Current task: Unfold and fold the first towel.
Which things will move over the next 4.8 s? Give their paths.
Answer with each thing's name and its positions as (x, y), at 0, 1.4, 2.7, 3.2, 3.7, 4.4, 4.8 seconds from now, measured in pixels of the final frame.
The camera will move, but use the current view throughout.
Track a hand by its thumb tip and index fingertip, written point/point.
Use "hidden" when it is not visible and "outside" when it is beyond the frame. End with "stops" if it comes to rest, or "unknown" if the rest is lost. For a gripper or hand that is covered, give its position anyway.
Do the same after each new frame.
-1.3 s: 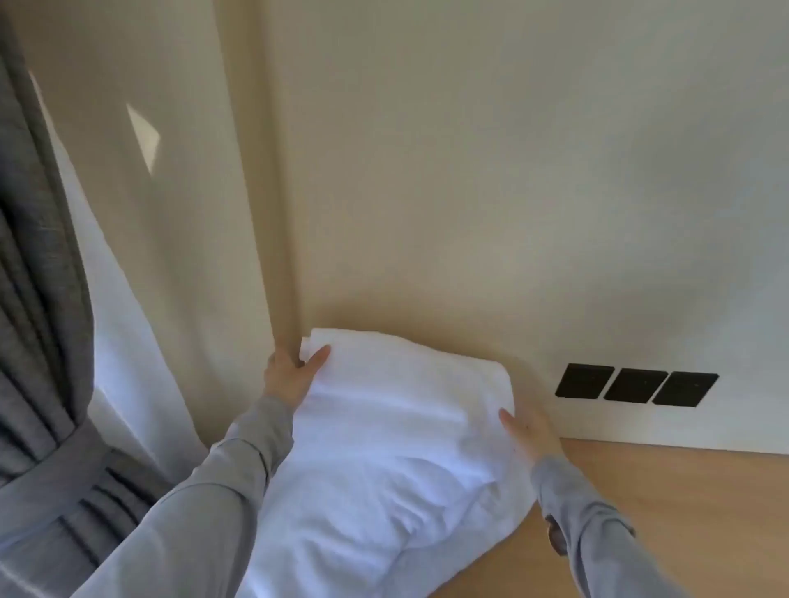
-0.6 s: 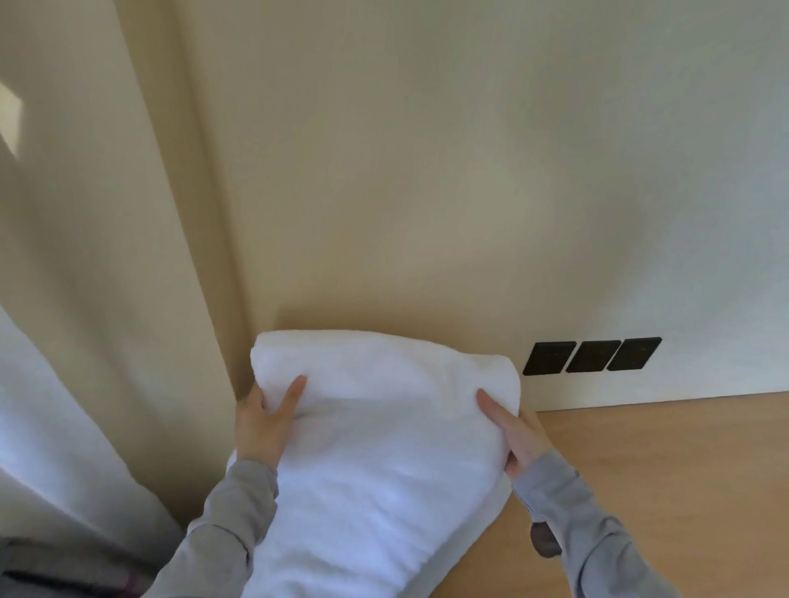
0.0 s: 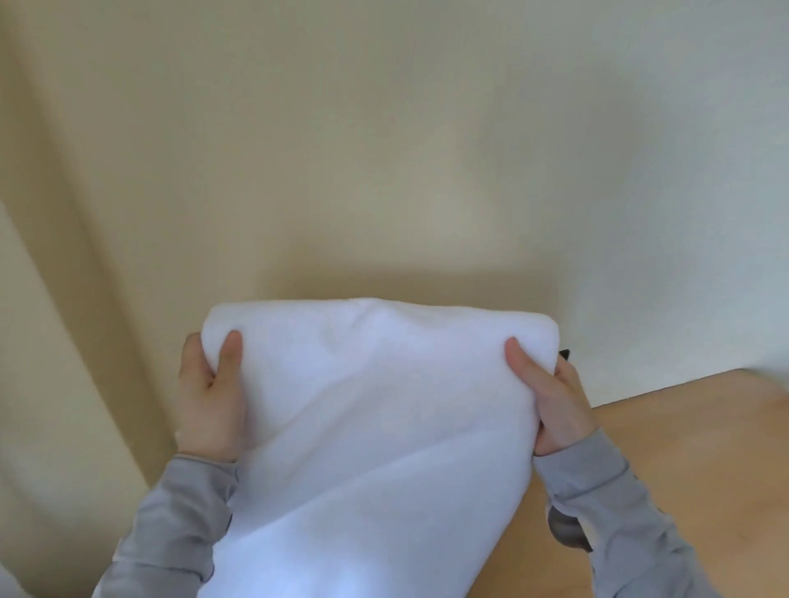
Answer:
white towel: (372, 450) (728, 503) (684, 504) (679, 520) (684, 518) (706, 493) (662, 494)
left hand: (232, 334)/(232, 357) (636, 401)/(598, 396) (583, 488)/(569, 503) (562, 513)/(531, 541) (579, 515)/(549, 537) (597, 571)/(561, 582) (591, 568)/(562, 575)
right hand: (504, 345)/(485, 343) (782, 446)/(783, 442) (758, 440)/(729, 430) outside/(784, 484) (757, 461)/(763, 464) (653, 498)/(629, 472) (527, 481)/(506, 461)

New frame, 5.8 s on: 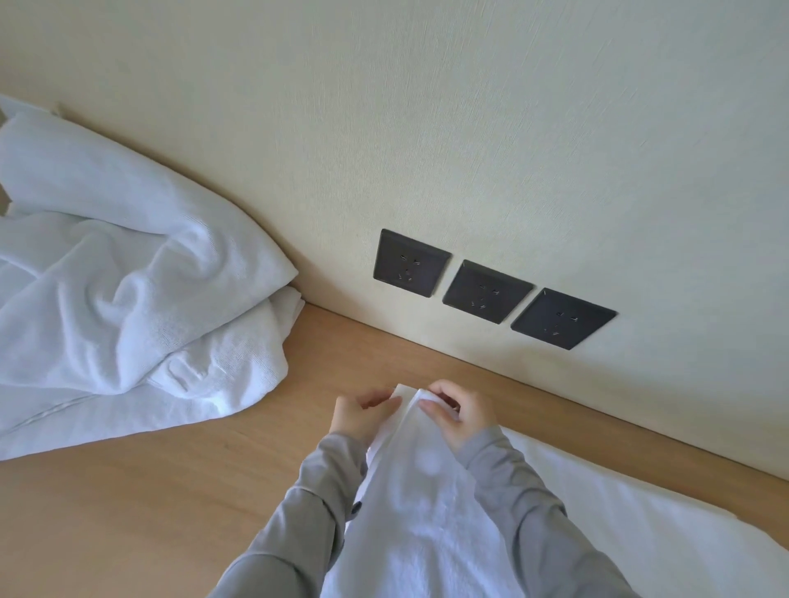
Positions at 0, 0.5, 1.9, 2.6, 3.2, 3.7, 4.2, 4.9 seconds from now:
white towel: (542, 536) (539, 546) (559, 562) outside outside outside outside hidden
left hand: (399, 403)/(401, 396) (412, 415)/(419, 413) (432, 417)/(435, 421) (414, 442)/(427, 443) (377, 557)/(371, 556) (300, 532)/(285, 549) unknown
right hand: (420, 399)/(426, 407) (421, 414)/(424, 393) (439, 409)/(443, 405) (445, 415)/(455, 416) (465, 398)/(477, 400) (575, 351)/(577, 325) unknown

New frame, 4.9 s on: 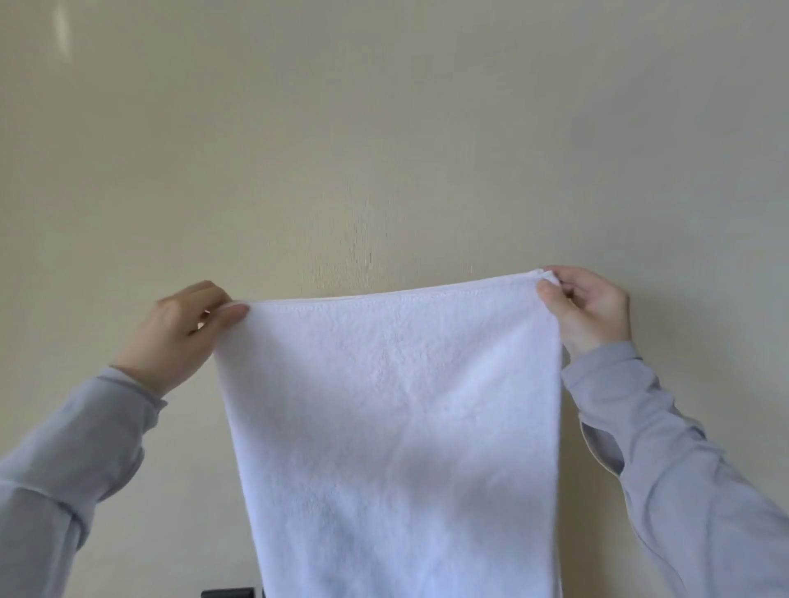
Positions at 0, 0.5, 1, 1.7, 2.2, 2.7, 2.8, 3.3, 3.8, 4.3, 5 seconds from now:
white towel: (401, 462) (447, 466) (549, 479) outside outside outside stops
left hand: (236, 304)/(225, 325) (307, 310)/(292, 336) (392, 389)/(376, 413) outside outside outside outside outside outside outside outside
right hand: (539, 284)/(536, 270) (613, 296)/(617, 283) (668, 238)/(670, 227) outside outside outside outside outside outside outside outside

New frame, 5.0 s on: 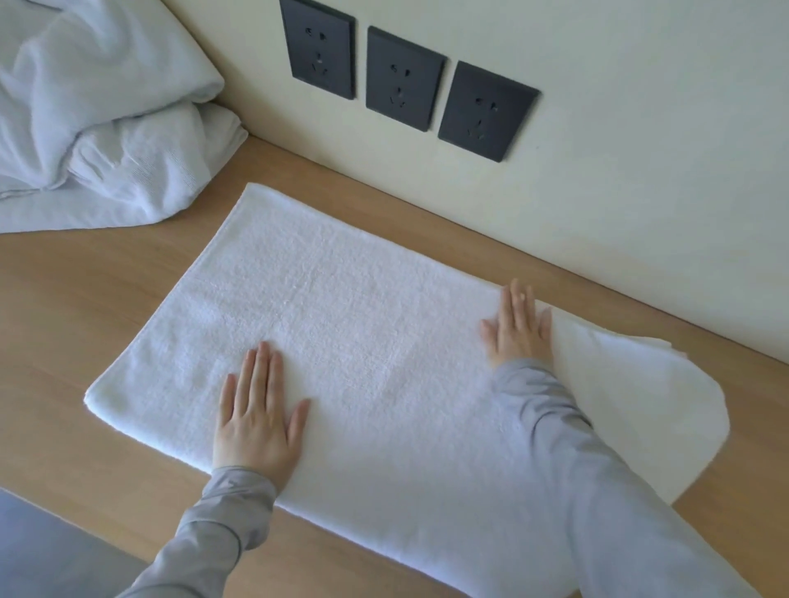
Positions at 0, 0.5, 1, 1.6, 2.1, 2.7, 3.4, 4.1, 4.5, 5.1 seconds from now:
white towel: (401, 388) (401, 388) (401, 388) (399, 381) (376, 372) (412, 411) (433, 418) (443, 432) (443, 423) (442, 422)
left hand: (303, 396)/(271, 354) (307, 399)/(272, 354) (418, 454)/(385, 391) (543, 553)/(543, 482) (459, 432)/(460, 443) (519, 509)/(477, 414) (496, 485)/(474, 417) (545, 490)/(495, 425) (532, 479)/(493, 423) (492, 443)/(455, 404)
right hand: (482, 322)/(503, 287) (482, 424)/(494, 378) (663, 521)/(695, 529) (647, 432)/(649, 427) (563, 391)/(577, 406) outside outside (733, 439)/(734, 415) (737, 407)/(732, 407) (533, 437)/(521, 398)

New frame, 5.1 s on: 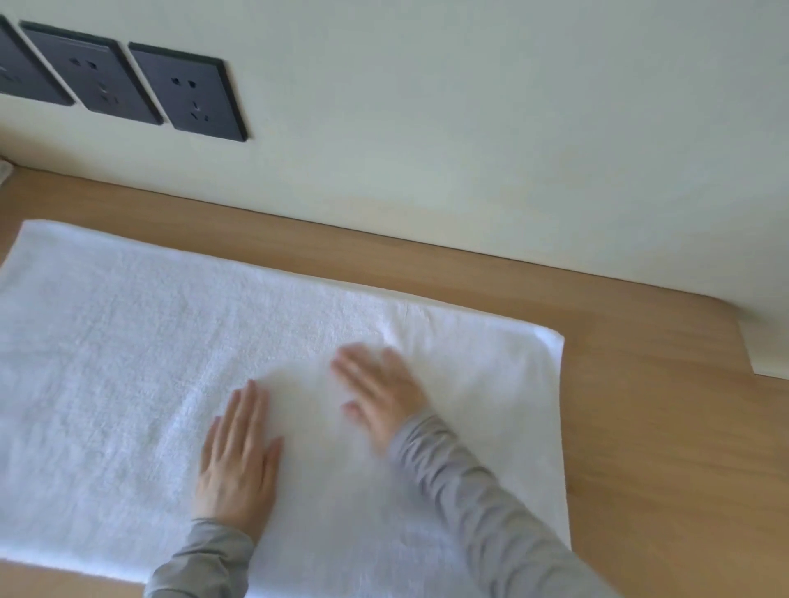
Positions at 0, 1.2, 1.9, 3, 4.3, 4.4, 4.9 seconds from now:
white towel: (265, 413) (265, 413) (265, 413) (265, 413) (306, 426) (317, 426) (247, 445)
left hand: (282, 424)/(265, 394) (345, 439)/(313, 385) (369, 444)/(343, 394) (367, 436)/(344, 389) (511, 590)/outside (516, 597)/outside outside
right hand: (351, 405)/(342, 370) (389, 550)/(400, 484) (456, 392)/(454, 347) (542, 536)/(551, 493) (524, 313)/(528, 298) (530, 305)/(533, 294) (475, 246)/(474, 242)

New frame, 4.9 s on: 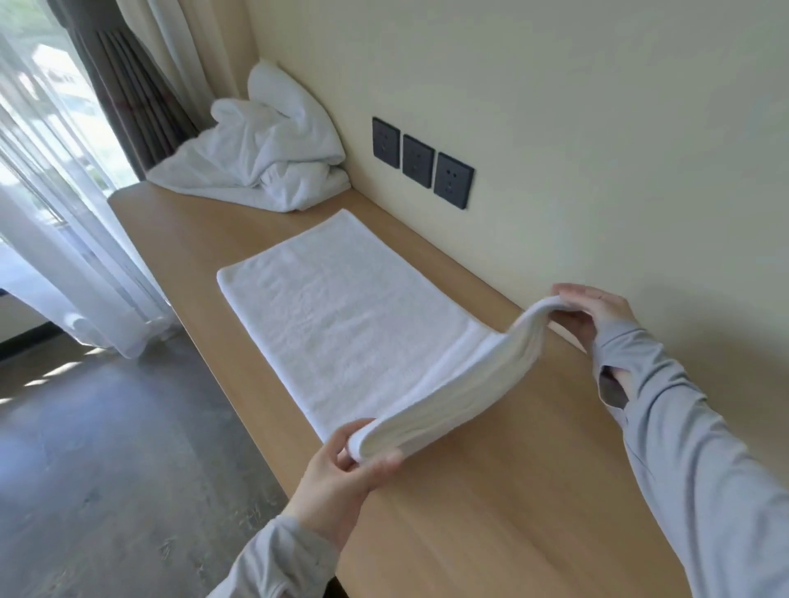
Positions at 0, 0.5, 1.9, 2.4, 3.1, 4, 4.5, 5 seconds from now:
white towel: (370, 339) (300, 294) (314, 259) (306, 253) stops
left hand: (409, 469)/(390, 429) (242, 307)/(204, 334) (256, 250)/(254, 252) (254, 258)/(240, 256) (248, 253)/(235, 246) (271, 249)/(278, 248) (273, 258)/(280, 246) (272, 256)/(279, 242)
right hand: (554, 298)/(552, 291) (430, 195)/(439, 195) (337, 229)/(327, 224) (347, 230)/(333, 224) (329, 219)/(333, 215) (294, 237)/(300, 228) (322, 216)/(338, 203) (379, 256)/(403, 251)

